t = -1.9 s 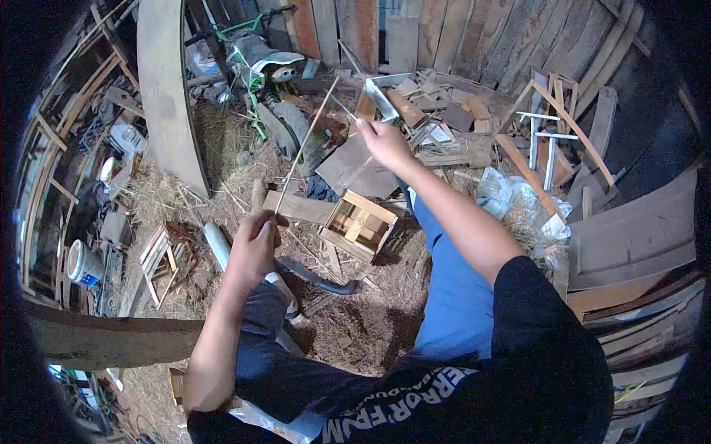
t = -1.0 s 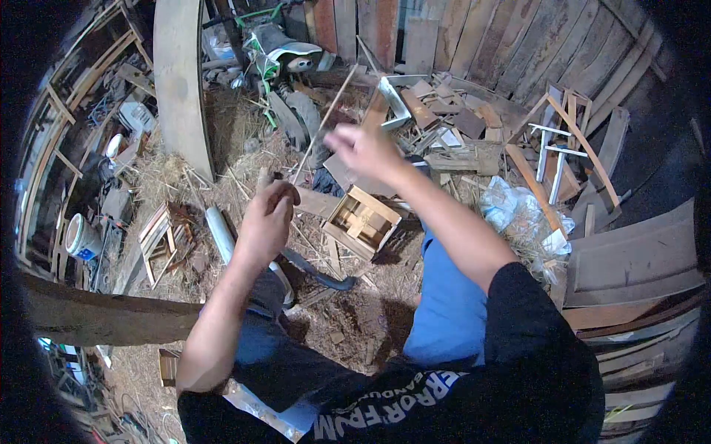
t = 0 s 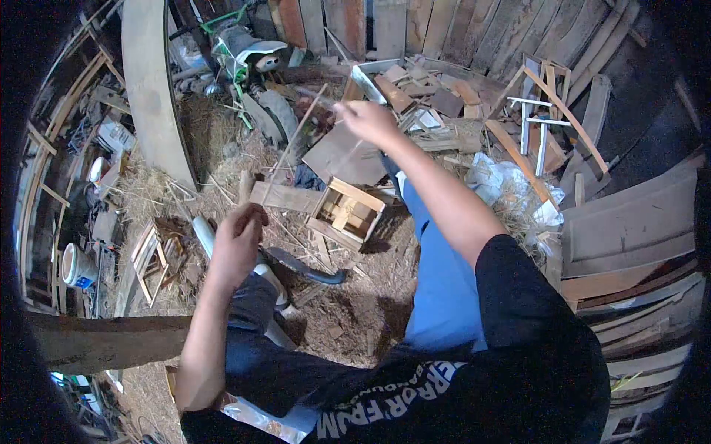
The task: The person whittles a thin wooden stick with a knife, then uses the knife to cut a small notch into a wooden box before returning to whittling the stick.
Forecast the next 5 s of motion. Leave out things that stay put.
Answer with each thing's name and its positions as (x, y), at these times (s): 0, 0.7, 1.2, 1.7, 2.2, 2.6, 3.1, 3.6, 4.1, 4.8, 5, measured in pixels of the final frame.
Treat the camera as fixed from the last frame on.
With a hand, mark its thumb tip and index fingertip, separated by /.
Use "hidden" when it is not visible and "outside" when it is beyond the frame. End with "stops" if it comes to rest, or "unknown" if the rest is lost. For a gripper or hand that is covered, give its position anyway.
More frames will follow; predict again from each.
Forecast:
thin wooden stick: (292, 143) (275, 126) (258, 117) (275, 124) (286, 147) (284, 138) (275, 123) (293, 132) (300, 138) (309, 118) (303, 117)
small knife with dark handle: (328, 104) (274, 147) (251, 152) (277, 126) (316, 113) (287, 135) (261, 150) (299, 118) (315, 128) (336, 79) (334, 77)
left hand: (258, 213)/(265, 223) (248, 193)/(255, 202) (240, 188)/(242, 198) (247, 194)/(246, 203) (247, 218)/(248, 226) (252, 208)/(252, 213) (252, 194)/(257, 203) (262, 203)/(264, 213) (262, 212)/(266, 221) (266, 206)/(268, 209) (266, 204)/(269, 203)
right hand: (336, 107)/(346, 118) (279, 148)/(294, 152) (266, 158)/(290, 160) (282, 132)/(305, 140) (325, 120)/(340, 133) (295, 138)/(318, 148) (277, 156)/(299, 160) (307, 126)/(329, 138) (321, 132)/(339, 144) (317, 106)/(315, 117) (311, 102)/(307, 110)

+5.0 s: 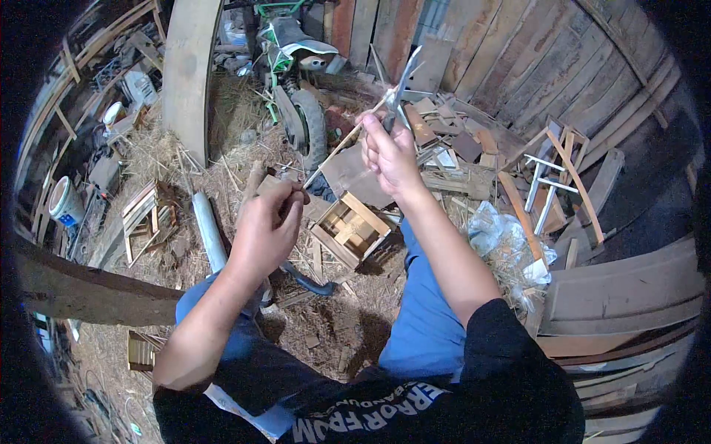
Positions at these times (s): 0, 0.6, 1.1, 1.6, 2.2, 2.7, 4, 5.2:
thin wooden stick: (358, 128) (357, 121) (338, 100) (232, 113) (293, 125) (356, 142) (331, 107) (324, 124)
small knife with dark handle: (396, 100) (395, 100) (391, 90) (335, 114) (427, 100) (461, 107) (311, 146) (324, 134)
left hand: (298, 200)/(299, 201) (297, 196)/(298, 191) (290, 184)/(290, 186) (249, 125)/(256, 118) (294, 145)/(293, 150) (281, 181)/(282, 173) (277, 168)/(278, 174) (278, 185)/(274, 198)
right hand: (368, 116)/(361, 122) (364, 114)/(353, 120) (369, 119)/(367, 121) (320, 145)/(318, 149) (397, 114)/(393, 122) (432, 116)/(430, 119) (321, 156)/(331, 159) (331, 145)/(340, 150)

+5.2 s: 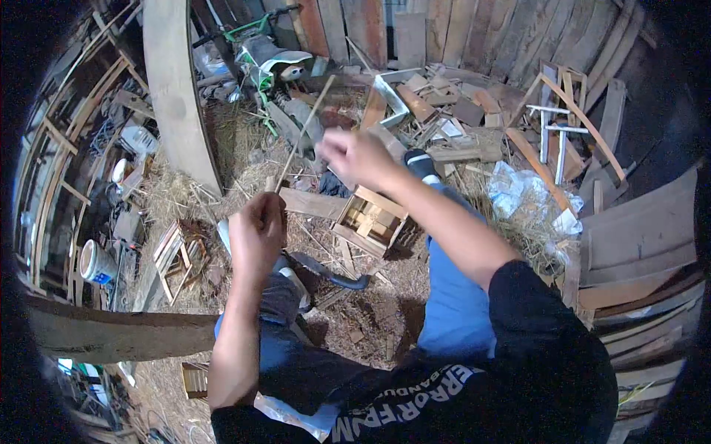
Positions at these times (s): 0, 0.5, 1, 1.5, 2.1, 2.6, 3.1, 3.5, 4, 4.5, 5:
thin wooden stick: (303, 132) (303, 135) (300, 137) (301, 127) (293, 135) (293, 132) (308, 133) (303, 133) (311, 147) (312, 158) (317, 146)
small knife with dark handle: (310, 140) (293, 167) (287, 173) (284, 162) (284, 160) (287, 161) (288, 173) (297, 151) (319, 138) (341, 117) (368, 87)
left hand: (276, 199)/(277, 211) (272, 200)/(274, 209) (269, 199)/(269, 206) (271, 199)/(274, 208) (270, 204)/(276, 216) (270, 204)/(274, 214) (274, 212)/(277, 215) (275, 206)/(277, 212) (276, 221)/(279, 222) (277, 221)/(278, 229) (283, 220)/(287, 226)
right hand: (319, 149)/(330, 151) (303, 172)/(315, 172) (298, 176)/(311, 176) (299, 167)/(316, 167) (299, 165)/(315, 165) (296, 170)/(314, 168) (311, 174)/(324, 169) (310, 159)/(328, 160) (326, 146)/(343, 151) (345, 126)/(357, 133) (371, 99)/(361, 120)

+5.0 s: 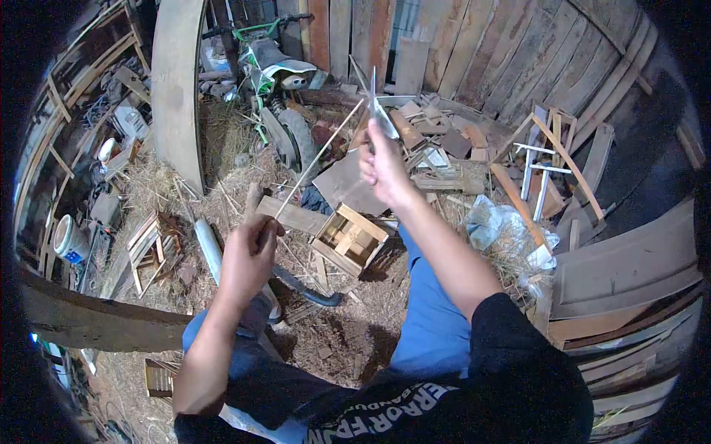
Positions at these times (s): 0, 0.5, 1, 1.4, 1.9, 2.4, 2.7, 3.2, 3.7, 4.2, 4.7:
thin wooden stick: (315, 159) (342, 139) (350, 140) (350, 140) (333, 137) (320, 144) (321, 161) (317, 165) (312, 163) (316, 159) (324, 168)
small knife with dark handle: (372, 109) (372, 109) (384, 113) (385, 113) (327, 150) (321, 160) (320, 171) (323, 166) (326, 160) (328, 143) (365, 127)
left hand: (272, 227)/(274, 234) (295, 216)/(299, 222) (298, 214)/(300, 216) (299, 213)/(302, 217) (290, 213)/(293, 221) (289, 219)/(290, 227) (284, 226)/(286, 234) (280, 231)/(280, 240) (275, 230)/(276, 234) (275, 225)/(276, 229) (274, 234)/(274, 238)
right hand: (373, 121)/(360, 140) (343, 137)/(345, 143) (352, 141)/(346, 143) (353, 141)/(348, 145) (337, 161)/(343, 166) (329, 172)/(345, 176) (329, 179)/(343, 180) (334, 173)/(342, 175) (331, 166)/(343, 172) (334, 157)/(350, 166) (364, 137)/(368, 145)

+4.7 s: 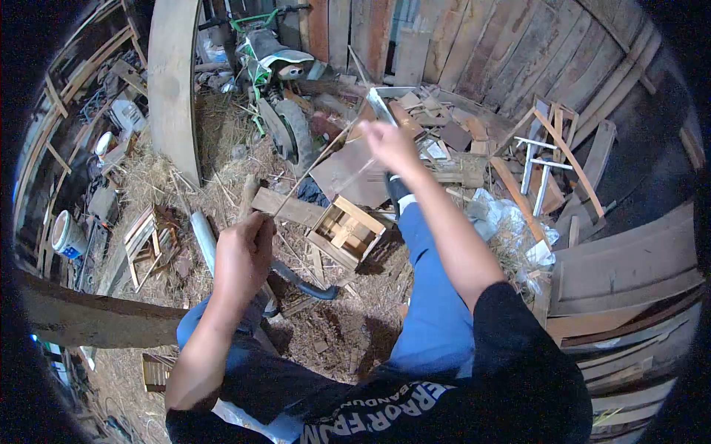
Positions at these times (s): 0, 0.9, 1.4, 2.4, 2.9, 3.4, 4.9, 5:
thin wooden stick: (318, 160) (305, 133) (294, 117) (293, 142) (301, 140) (322, 126) (314, 140) (315, 143)
small knife with dark handle: (362, 118) (284, 179) (287, 155) (319, 133) (380, 106) (352, 89) (320, 112) (330, 106)
left hand: (266, 228)/(266, 233) (263, 206)/(265, 206) (256, 198)/(257, 194) (253, 222)/(254, 218) (253, 219)/(256, 227) (272, 204)/(275, 206) (264, 215)/(267, 216) (266, 215)/(269, 216)
right hand: (361, 127)/(365, 136) (298, 184)/(312, 182) (296, 169)/(313, 170) (322, 140)/(326, 145) (384, 113)/(378, 136) (364, 108)/(351, 121) (341, 138)/(341, 153) (344, 136)/(342, 148)

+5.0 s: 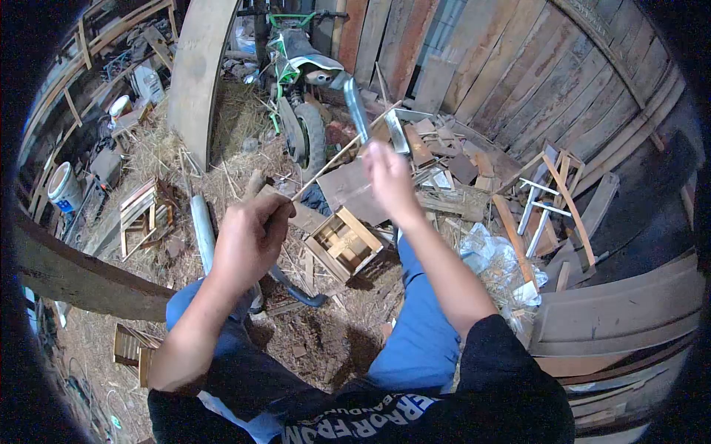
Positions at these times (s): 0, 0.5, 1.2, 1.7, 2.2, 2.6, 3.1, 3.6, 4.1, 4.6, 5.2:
thin wooden stick: (343, 151) (338, 151) (337, 139) (208, 83) (208, 85) (195, 139) (279, 200) (307, 217) (323, 251) stops
small knife with dark handle: (359, 119) (350, 123) (366, 117) (336, 151) (345, 162) (349, 192) (367, 203) (364, 224) (314, 266) (328, 267) (330, 266)
left hand: (283, 211)/(285, 213) (279, 212)/(281, 216) (275, 208)/(279, 209) (260, 150)/(264, 150) (248, 138)/(257, 129) (186, 134)/(192, 120) (285, 207)/(286, 200) (313, 227)/(308, 227) (298, 250)/(301, 244) (291, 255)/(294, 253) (289, 256)/(290, 253)
right hand: (367, 151)/(362, 161) (362, 152)/(358, 168) (372, 141)/(362, 160) (306, 185)/(316, 182) (312, 196)/(327, 188) (330, 227)/(338, 219) (346, 222)/(349, 226) (353, 247)/(350, 249) (329, 290)/(328, 285) (325, 280)/(327, 281) (327, 276)/(329, 278)

